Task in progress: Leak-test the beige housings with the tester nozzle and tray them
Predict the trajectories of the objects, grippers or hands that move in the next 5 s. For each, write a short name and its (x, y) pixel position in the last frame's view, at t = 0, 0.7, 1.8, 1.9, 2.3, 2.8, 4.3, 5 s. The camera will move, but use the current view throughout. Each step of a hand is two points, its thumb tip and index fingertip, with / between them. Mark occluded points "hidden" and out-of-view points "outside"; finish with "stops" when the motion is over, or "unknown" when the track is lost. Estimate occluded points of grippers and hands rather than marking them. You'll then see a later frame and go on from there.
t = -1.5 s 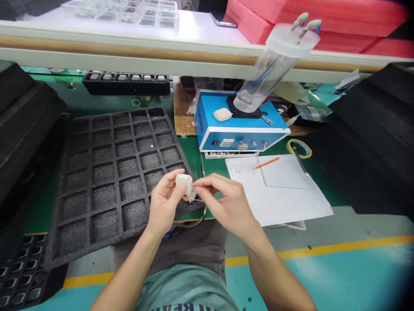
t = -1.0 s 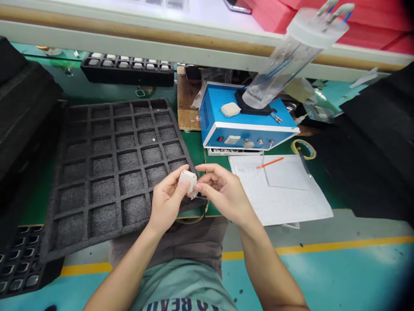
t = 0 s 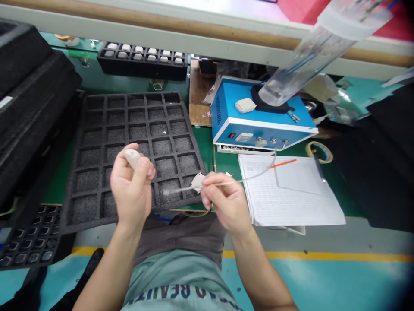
beige watch housing: (134, 159) (187, 162) (191, 163) stops
clear tester hose with nozzle: (243, 180) (257, 190) (259, 182) (259, 182) (259, 181) (258, 181) (262, 177) (262, 176)
left hand: (151, 155)/(139, 147) (190, 167)/(183, 155) (195, 169)/(188, 157) (195, 169)/(187, 158) (195, 169)/(187, 157) (194, 168)/(188, 157) (193, 165)/(185, 155) (194, 164)/(185, 156)
right hand: (208, 186)/(208, 184) (216, 166)/(211, 165) (211, 166)/(208, 165) (211, 166)/(208, 165) (210, 166)/(208, 164) (209, 166)/(208, 162) (210, 160)/(206, 157) (210, 160)/(206, 157)

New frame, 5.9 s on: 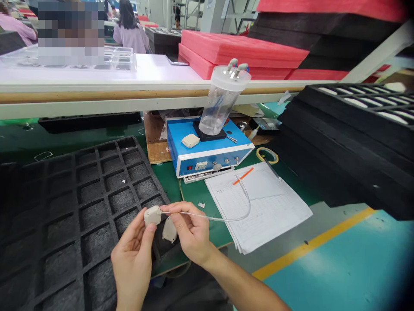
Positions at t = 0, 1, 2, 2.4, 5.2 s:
beige watch housing: (153, 216) (125, 239) (129, 241) (128, 243) hidden
clear tester hose with nozzle: (225, 219) (219, 234) stops
orange pry stick: (243, 176) (275, 176) (153, 232) (154, 232) (262, 198)
left hand: (153, 220)/(144, 209) (116, 231)/(136, 219) (121, 234)/(135, 232) (120, 234)/(135, 232) (165, 212)/(157, 207)
right hand: (172, 215)/(166, 215) (273, 180)/(267, 182) (157, 233)/(155, 236) (156, 233)/(154, 237) (229, 202)/(223, 198)

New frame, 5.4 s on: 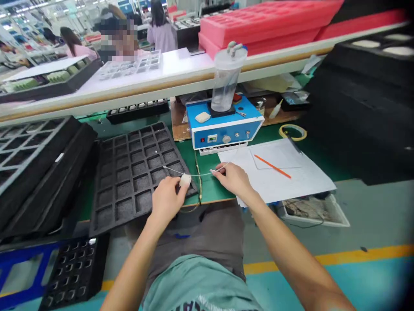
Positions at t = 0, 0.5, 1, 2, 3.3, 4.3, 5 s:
beige watch housing: (185, 181) (167, 184) (160, 180) (162, 181) (154, 174) (158, 173) (158, 173)
small white plug: (213, 171) (191, 174) (163, 177) hidden hidden hidden hidden
left hand: (183, 183)/(180, 184) (167, 185)/(168, 182) (160, 178)/(162, 176) (161, 179)/(164, 177) (150, 174)/(151, 169) (157, 176)/(154, 169) (157, 176)/(155, 169)
right hand: (214, 174)/(213, 172) (214, 192)/(223, 192) (165, 178)/(167, 179) (156, 184)/(171, 176) (169, 165)/(167, 165) (168, 170)/(163, 167) (169, 169)/(164, 168)

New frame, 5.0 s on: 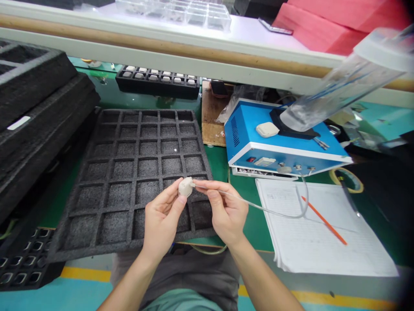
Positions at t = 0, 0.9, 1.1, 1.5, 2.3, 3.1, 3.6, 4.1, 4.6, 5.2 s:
clear tester hose with nozzle: (272, 212) (272, 211) (275, 210) (275, 206) (276, 206) stops

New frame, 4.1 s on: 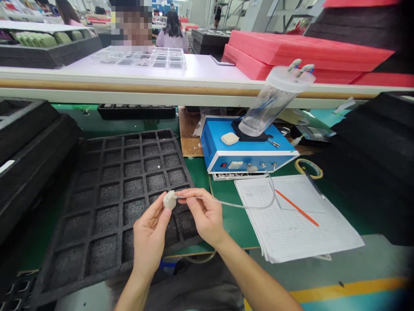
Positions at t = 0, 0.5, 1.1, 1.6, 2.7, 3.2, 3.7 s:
beige watch housing: (169, 200) (168, 199) (167, 199) (169, 198) (192, 223) stops
clear tester hose with nozzle: (243, 206) (242, 205) (244, 205) (249, 207) (232, 201) (234, 204) (266, 207)
right hand: (188, 198)/(182, 197) (188, 197)/(181, 196) (188, 196)/(179, 194) (196, 192)/(188, 191) (199, 206)/(197, 201) (198, 205)/(195, 202) (204, 195)/(197, 192)

